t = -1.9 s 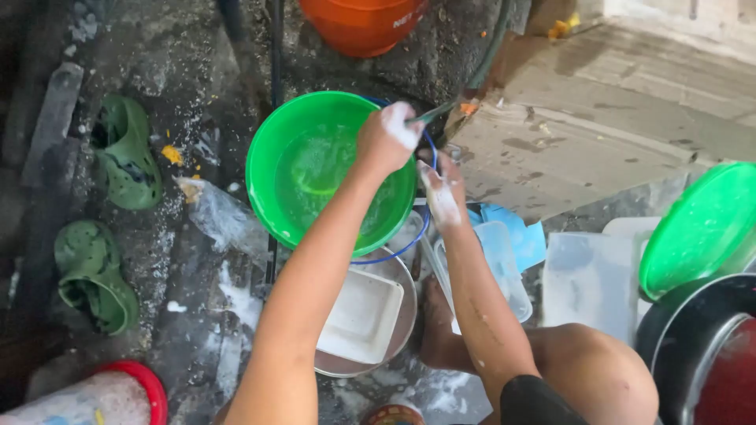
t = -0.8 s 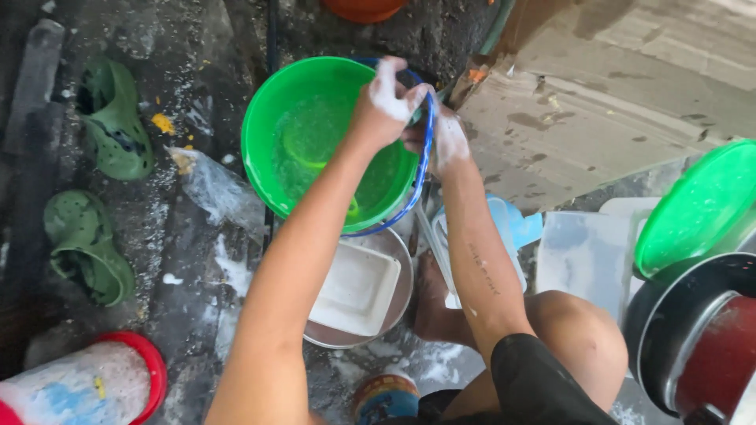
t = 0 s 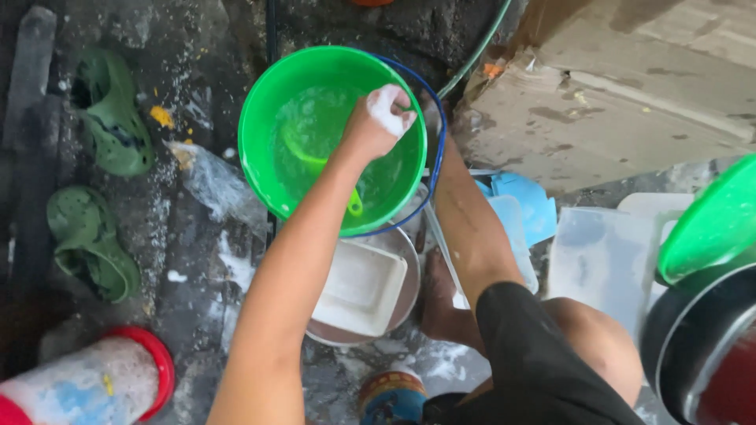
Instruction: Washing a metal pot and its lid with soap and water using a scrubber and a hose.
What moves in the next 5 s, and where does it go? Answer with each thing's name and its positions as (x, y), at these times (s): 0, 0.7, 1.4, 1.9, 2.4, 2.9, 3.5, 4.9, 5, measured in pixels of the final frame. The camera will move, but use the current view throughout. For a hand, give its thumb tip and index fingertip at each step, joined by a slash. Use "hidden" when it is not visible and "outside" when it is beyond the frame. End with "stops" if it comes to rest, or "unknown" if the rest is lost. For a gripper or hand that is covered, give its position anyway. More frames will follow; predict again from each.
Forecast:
green garden hose: (470, 64) (447, 59) (479, 61) (487, 46) (469, 42) (463, 33) (449, 57) (466, 22) (463, 27)
left hand: (410, 115)/(407, 105) (391, 105)/(387, 101) (418, 78)/(408, 91) (403, 60)/(400, 71) (395, 65)/(406, 95) (387, 83)/(385, 84) (394, 81)/(400, 73) (322, 298)/(309, 251) (323, 301)/(311, 257)
right hand: (428, 91)/(427, 93) (413, 91)/(407, 97) (448, 76)/(436, 86) (464, 73)/(449, 80) (405, 114)/(396, 107) (396, 118)/(386, 85) (407, 98)/(389, 79) (402, 89)/(399, 74) (402, 92)/(399, 76)

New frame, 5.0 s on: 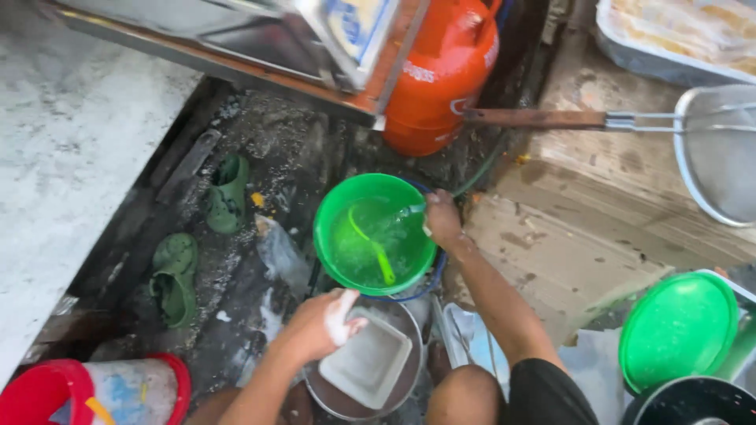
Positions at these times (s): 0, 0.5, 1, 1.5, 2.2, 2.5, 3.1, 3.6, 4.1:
left hand: (361, 323)/(357, 296) (355, 320)/(350, 295) (347, 311)/(342, 290) (356, 312)/(349, 296) (354, 317)/(347, 305) (357, 318)/(350, 304) (372, 314)/(363, 302) (376, 317)/(375, 294) (379, 318)/(380, 297)

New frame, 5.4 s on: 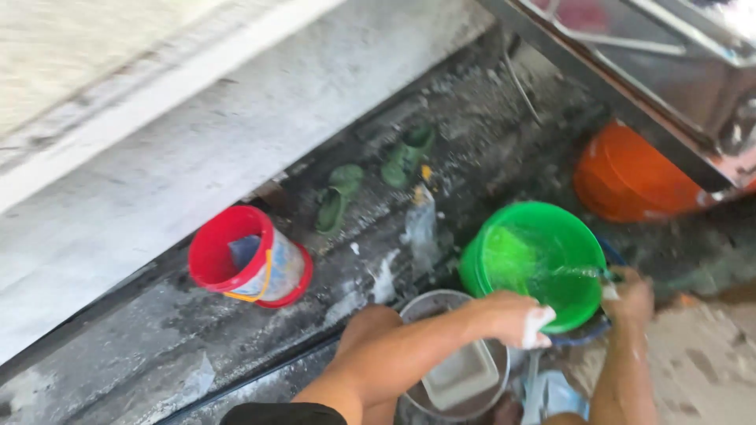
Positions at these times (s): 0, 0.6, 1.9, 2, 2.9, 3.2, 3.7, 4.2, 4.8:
green garden hose: (673, 283) (705, 277) (709, 276) (709, 278) (701, 279) (662, 280) (646, 283) (648, 277) (655, 272)
thin white string: hidden hidden hidden hidden (642, 273) (597, 276) (642, 270) (620, 288) (636, 296)
left hand: (549, 345)/(536, 324) (430, 227)/(433, 199) unknown
right hand: (599, 278)/(612, 269) (602, 272)/(611, 264) (608, 272)/(618, 263) (608, 270)/(618, 262) (606, 278)/(633, 263) (616, 283)/(640, 261) (624, 304)/(653, 285) (628, 308)/(627, 306) (652, 322)/(642, 324)

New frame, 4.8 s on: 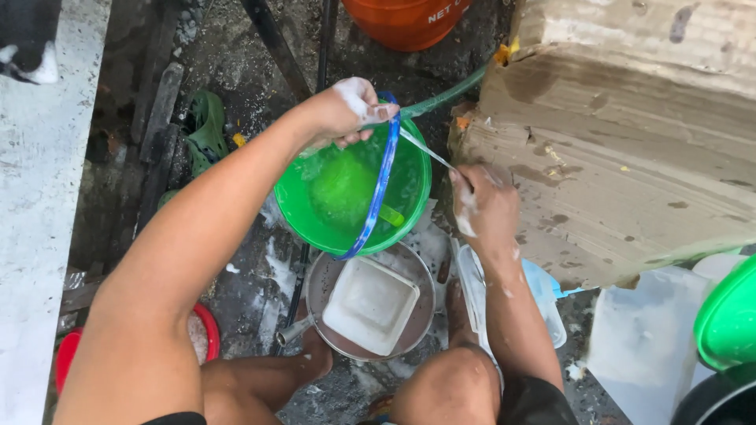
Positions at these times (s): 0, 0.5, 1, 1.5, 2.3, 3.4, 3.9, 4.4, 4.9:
green garden hose: (428, 105) (429, 106) (462, 101) (451, 96) (423, 115) (409, 113) (413, 105) (368, 120) (400, 116)
thin white string: (426, 150) (435, 154) (376, 80) (361, 77) (395, 60) (382, 132) (382, 135) (393, 103) (343, 75)
left hand: (398, 108)/(374, 111) (405, 115)/(388, 132) (384, 119)/(391, 123) (390, 122)/(392, 125) (378, 133)/(373, 135) (387, 102)/(377, 134) (380, 102)/(372, 124) (383, 107)/(377, 109) (387, 116)/(377, 112)
right hand: (454, 169)/(455, 173) (468, 185)/(469, 182) (364, 82)/(351, 35) (279, 14)/(313, 34) (431, 152)/(417, 148) (361, 149)/(358, 137) (374, 152)/(366, 144) (421, 83)/(411, 97) (325, 76)/(347, 74)

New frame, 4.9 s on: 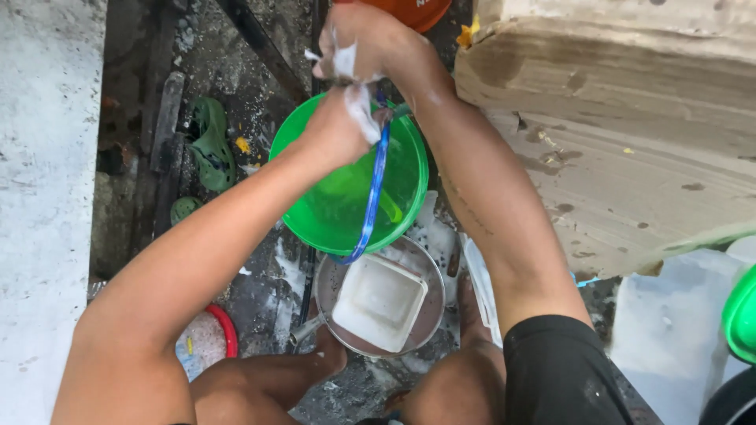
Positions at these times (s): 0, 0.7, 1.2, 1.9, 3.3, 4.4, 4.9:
green garden hose: (399, 111) (417, 105) (424, 101) (413, 101) (449, 85) (444, 83) (457, 74)
thin white string: (337, 73) (374, 85) (396, 109) (380, 115) (389, 123) (376, 125) (366, 130)
left hand: (386, 112)/(375, 109) (396, 111)/(382, 137) (394, 116)/(378, 134) (380, 109)/(366, 118) (366, 121)/(383, 108) (365, 128)/(369, 127) (361, 134)/(357, 133)
right hand: (319, 76)/(341, 72) (350, 148)/(370, 138) (394, 138)/(392, 135) (369, 130)/(376, 137) (406, 127)/(377, 104) (393, 124)/(384, 100) (383, 128)/(367, 119)

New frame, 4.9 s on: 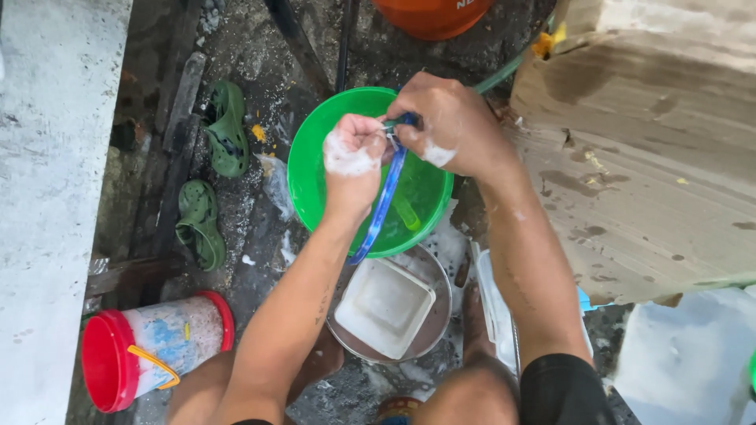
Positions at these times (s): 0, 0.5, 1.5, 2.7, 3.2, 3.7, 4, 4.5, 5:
green garden hose: (490, 83) (494, 77) (487, 83) (497, 90) (484, 100) (487, 106) (490, 103) (482, 110) (476, 108)
thin white string: (389, 131) (398, 136) (421, 149) (429, 142) (430, 147) (448, 139) (454, 128) (450, 134) (432, 128)
left hand: (383, 135)/(379, 134) (388, 139)/(385, 134) (411, 138)/(396, 143) (416, 147)/(417, 147) (416, 149)/(411, 136) (434, 160)/(426, 140) (438, 172)/(428, 145) (438, 151)/(435, 136) (414, 149)/(414, 136)
right hand: (407, 131)/(391, 120) (408, 119)/(414, 123) (426, 134)/(414, 123) (441, 141)/(429, 133) (439, 152)/(433, 147) (445, 166)/(438, 153) (430, 186)/(417, 167) (468, 169)/(466, 151) (461, 167)/(458, 173)

